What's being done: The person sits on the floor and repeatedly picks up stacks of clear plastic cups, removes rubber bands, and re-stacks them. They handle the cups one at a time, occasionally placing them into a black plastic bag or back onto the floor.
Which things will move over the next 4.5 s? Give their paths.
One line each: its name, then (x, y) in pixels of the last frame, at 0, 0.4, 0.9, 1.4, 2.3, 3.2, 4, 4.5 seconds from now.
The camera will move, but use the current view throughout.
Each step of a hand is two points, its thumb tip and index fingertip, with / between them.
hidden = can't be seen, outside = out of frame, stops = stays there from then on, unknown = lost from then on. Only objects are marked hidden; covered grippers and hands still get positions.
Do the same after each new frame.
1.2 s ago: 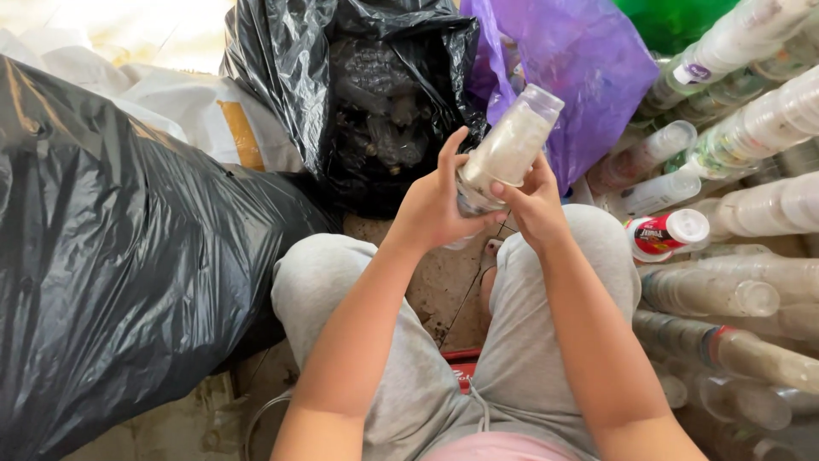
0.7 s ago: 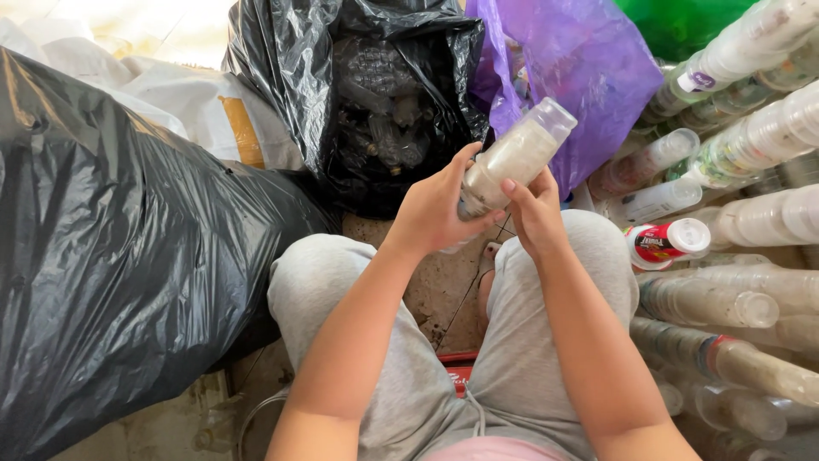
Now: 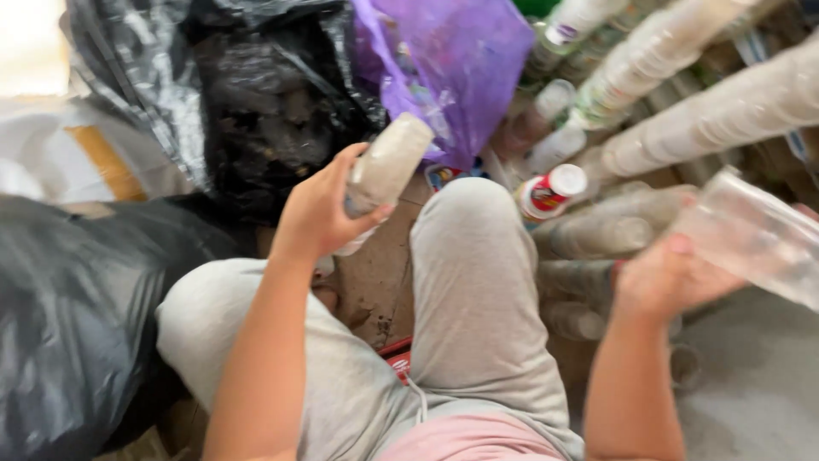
stack of clear plastic cups: (381, 173) (381, 181) (375, 178) (385, 177) (397, 202) (398, 174) (410, 198) (390, 181)
clear plastic cup: (752, 238) (755, 304) (665, 278) (626, 315) stops
clear plastic cup: hidden hidden hidden hidden (418, 165) (415, 163) (435, 184) (707, 158)
left hand: (390, 209)/(363, 147) (392, 209)/(365, 153) (387, 208)/(361, 150) (395, 218)/(370, 153) (380, 219)/(384, 156) (382, 209)/(366, 150) (410, 243)/(378, 152) (391, 239)/(354, 147)
right hand: (676, 236)/(792, 242) (686, 295)/(812, 338) (622, 282)/(703, 288) (645, 247)/(744, 271) (402, 221)/(438, 132) (427, 171)/(465, 112) (453, 150)/(463, 140) (777, 169)/(776, 139)

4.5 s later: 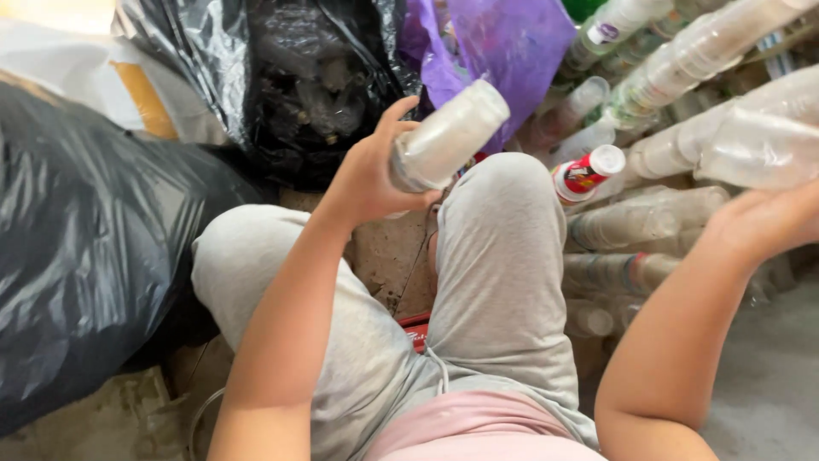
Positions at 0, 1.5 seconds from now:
stack of clear plastic cups: (444, 138) (471, 185)
left hand: (436, 199)/(414, 99) (447, 234)/(437, 111)
right hand: outside (503, 150)/(503, 161)

